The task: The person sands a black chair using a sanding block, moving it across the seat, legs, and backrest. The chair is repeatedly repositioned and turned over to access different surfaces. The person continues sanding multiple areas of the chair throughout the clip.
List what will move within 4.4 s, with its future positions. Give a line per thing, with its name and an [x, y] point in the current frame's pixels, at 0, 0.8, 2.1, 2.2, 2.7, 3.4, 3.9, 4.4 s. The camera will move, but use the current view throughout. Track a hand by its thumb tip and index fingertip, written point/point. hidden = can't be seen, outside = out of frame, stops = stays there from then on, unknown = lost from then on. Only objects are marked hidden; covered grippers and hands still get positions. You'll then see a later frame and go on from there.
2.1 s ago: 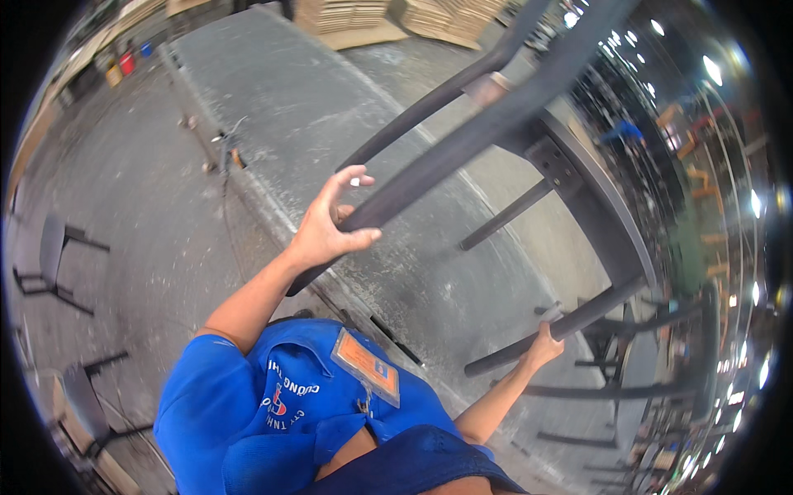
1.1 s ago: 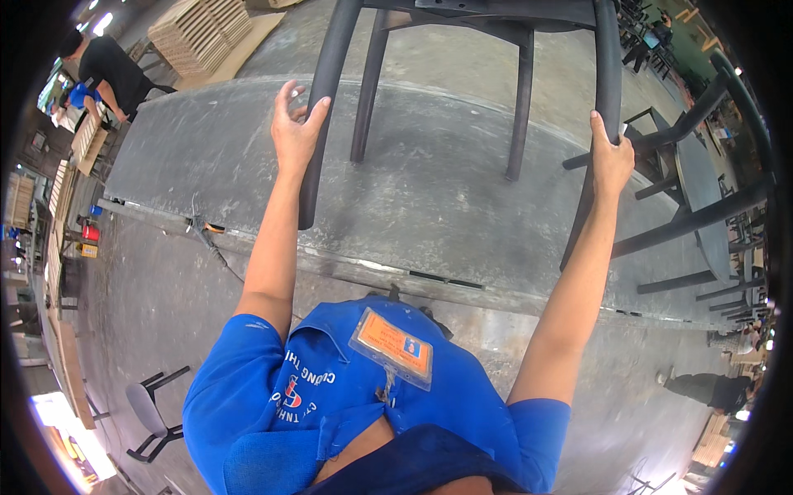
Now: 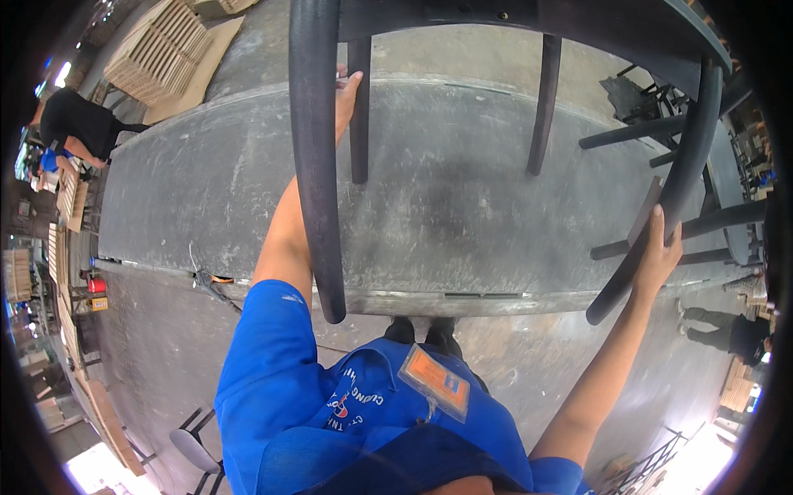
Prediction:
black wooden chair: [508, 12] [515, 27] [521, 3] outside outside [571, 5] outside outside
folded sandpaper piece: [646, 208] [647, 199] [668, 195] [666, 197] [659, 199] [655, 208] [664, 186] [670, 171]
small white chalk: [341, 82] [355, 99] [233, 129] [233, 130] [242, 139] hidden hidden hidden
left hand: [359, 75]/[342, 68] [356, 94]/[358, 88] [239, 131]/[235, 120] [239, 136]/[233, 125] [256, 130]/[232, 122] [311, 28]/[232, 22] [329, 16]/[243, 19] [331, 29]/[259, 24]
right hand: [659, 204]/[656, 213] [663, 190]/[660, 198] [639, 189]/[641, 195] [638, 192]/[639, 197] [628, 200]/[635, 195] [625, 217]/[628, 208] [637, 185]/[637, 184] [646, 165]/[645, 168]

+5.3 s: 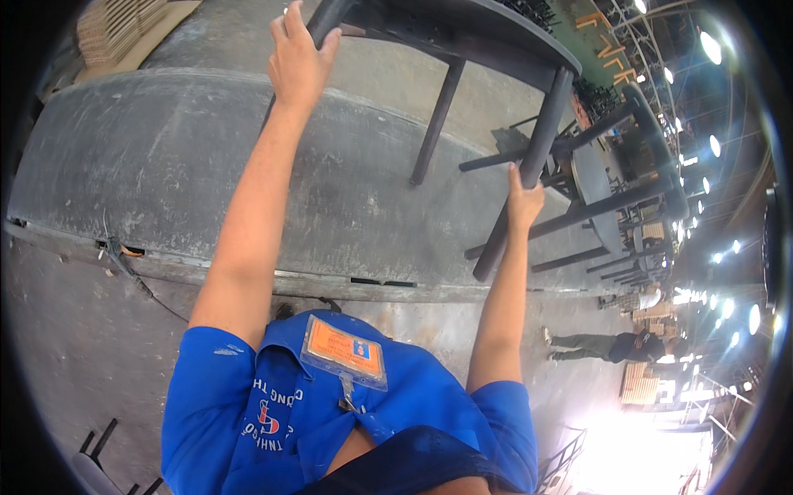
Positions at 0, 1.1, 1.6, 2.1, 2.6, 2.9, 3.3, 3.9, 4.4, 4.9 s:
black wooden chair: [458, 30] [456, 32] [457, 52] [451, 36] [448, 36] [428, 54] [413, 86] [432, 83] [362, 144] [362, 72]
folded sandpaper piece: hidden hidden hidden hidden hidden [433, 264] [383, 312] [380, 314] [376, 305] [385, 220]
small white chalk: hidden [222, 154] [271, 31] hidden hidden hidden hidden hidden hidden [174, 122]
left hand: [341, 31]/[300, 2] [256, 150]/[224, 135] [301, 23]/[279, 16] [262, 149]/[226, 131] [238, 156]/[203, 142] [200, 176]/[162, 171] [122, 199]/[122, 203] [156, 319]/[153, 315] [136, 155]/[127, 153] [179, 112]/[165, 116]
right hand: [512, 167]/[524, 180] [487, 199]/[498, 202] [476, 224]/[485, 222] [482, 204]/[490, 203] [458, 240]/[466, 238] [431, 280]/[440, 277] [388, 332]/[397, 322] [379, 334]/[389, 315] [380, 325]/[388, 313] [384, 233]/[392, 223]

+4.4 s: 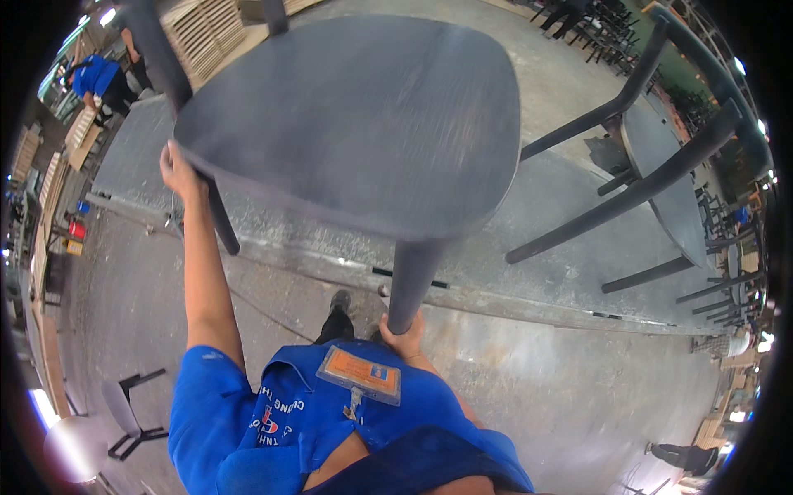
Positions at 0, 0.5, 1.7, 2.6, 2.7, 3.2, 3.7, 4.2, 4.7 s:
black wooden chair: [359, 124] [371, 62] [320, 80] [227, 211] [219, 222] [207, 248] [233, 185] [319, 140] [325, 124]
folded sandpaper piece: [384, 295] [420, 211] hidden [493, 248] [494, 260] [509, 195] [518, 132] [511, 127] [508, 100]
small white chalk: hidden [215, 121] hidden [88, 269] [90, 283] [97, 291] [114, 284] [130, 277] hidden
left hand: [175, 143]/[173, 143] [216, 113]/[209, 117] [100, 84]/[117, 70] [84, 293]/[81, 258] [88, 305]/[82, 274] [95, 313]/[89, 282] [89, 236]/[91, 213] [128, 276]/[125, 265] [203, 274]/[206, 266]
right hand: [385, 317]/[396, 305] [417, 224]/[428, 215] [464, 131]/[458, 128] [438, 256]/[469, 236] [439, 268]/[471, 249] [442, 274]/[474, 260] [483, 111]/[504, 132] [469, 105]/[494, 126] [471, 77]/[481, 101]

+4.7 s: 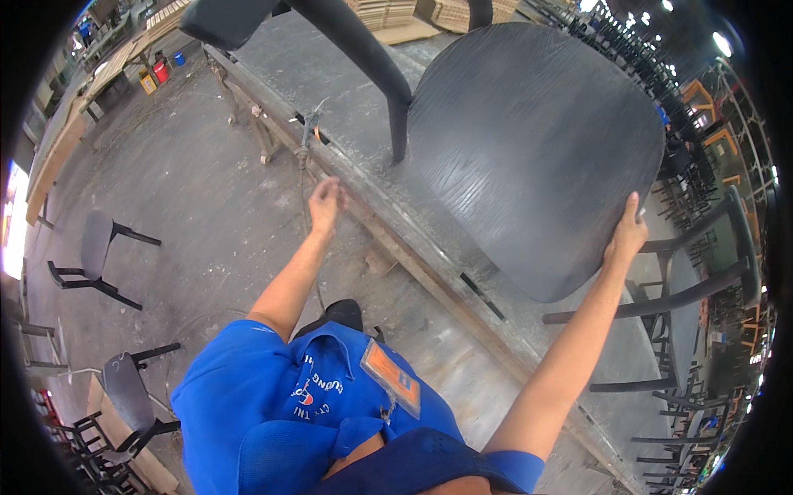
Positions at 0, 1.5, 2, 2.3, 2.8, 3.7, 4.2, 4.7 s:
black wooden chair: [533, 155] [528, 148] [526, 147] [525, 140] [523, 142] [516, 161] [521, 160] [518, 152]
folded sandpaper piece: [641, 214] [632, 206] [631, 206] [629, 201] [625, 194] [620, 231] [627, 219] hidden
air blow gun with hose: [309, 127] [298, 136] [311, 129] [308, 110] [346, 233] [530, 86] [489, 119] [342, 128]
left hand: [334, 183]/[338, 179] [306, 149]/[292, 140] [317, 136]/[307, 134] [299, 121]/[316, 121] [334, 259]/[352, 215] [521, 95]/[530, 68] [474, 124]/[485, 106] [331, 145]/[345, 113]
right hand: [635, 192]/[623, 206] [628, 180]/[616, 197] [628, 184]/[617, 202] [630, 190]/[617, 200] [622, 185]/[609, 196] [616, 228]/[604, 234] [626, 213]/[615, 222] [629, 205]/[619, 216]

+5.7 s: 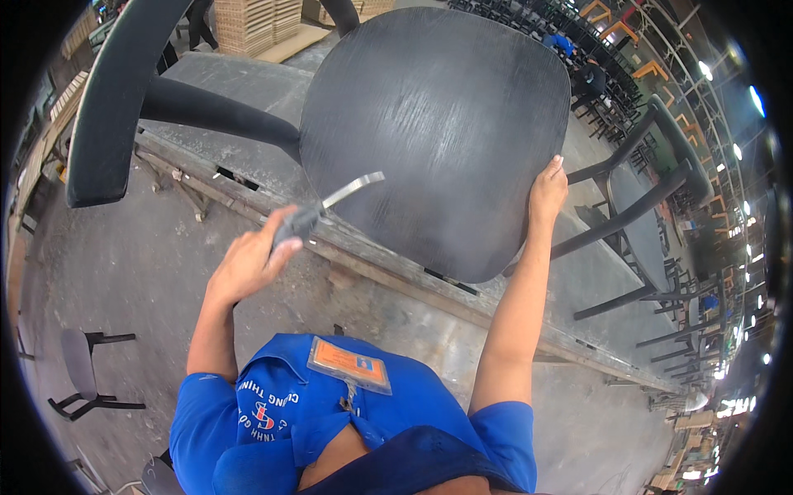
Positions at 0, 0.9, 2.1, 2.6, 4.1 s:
black wooden chair: [436, 142] [440, 134] [389, 130] [314, 149] [364, 133]
folded sandpaper piece: hidden hidden hidden [533, 157] [541, 81]
air blow gun with hose: [299, 224] [276, 231] [222, 168] stops
left hand: [296, 241]/[293, 211] [292, 261]/[296, 239] [209, 177]/[194, 160] [111, 229]/[107, 217] [183, 159]/[129, 186]
right hand: [557, 157]/[549, 168] [559, 153]/[552, 164] [522, 144]/[518, 162] [513, 153]/[520, 156] [549, 79]/[531, 96]

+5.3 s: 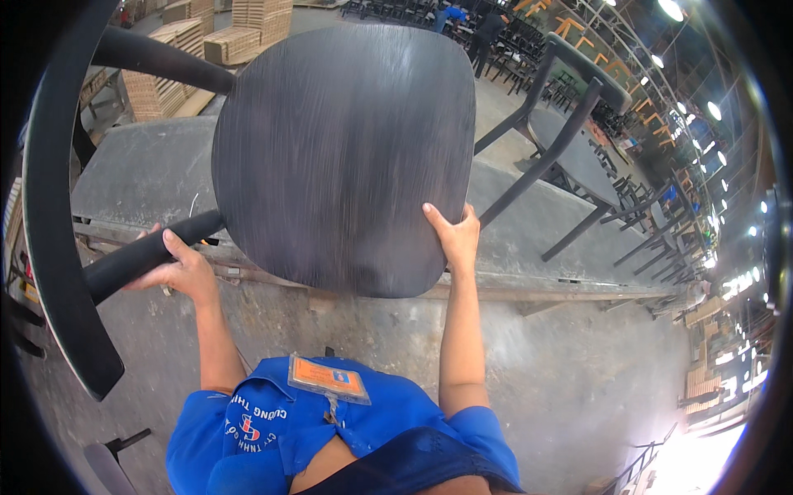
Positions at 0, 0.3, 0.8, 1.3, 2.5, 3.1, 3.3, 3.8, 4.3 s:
black wooden chair: [347, 161] [345, 164] [337, 166] [347, 151] [350, 136] [351, 139] [354, 136] [355, 136] [350, 148]
folded sandpaper piece: [467, 208] [476, 171] hidden hidden hidden hidden hidden hidden hidden
left hand: [168, 233]/[118, 278] [167, 249]/[121, 292] [166, 251]/[122, 291] [168, 201]/[111, 247] [411, 201]/[425, 163] [362, 207]/[367, 168] [290, 192]/[274, 157] [361, 244]/[348, 201] [297, 121]/[271, 93]
right hand: [429, 207]/[449, 203] [439, 186]/[460, 175] [445, 190]/[458, 172] [472, 132]/[449, 139] [461, 111]/[446, 134] [469, 107]/[450, 122] [469, 107]/[452, 118] [472, 112]/[458, 121] [472, 127]/[451, 136]

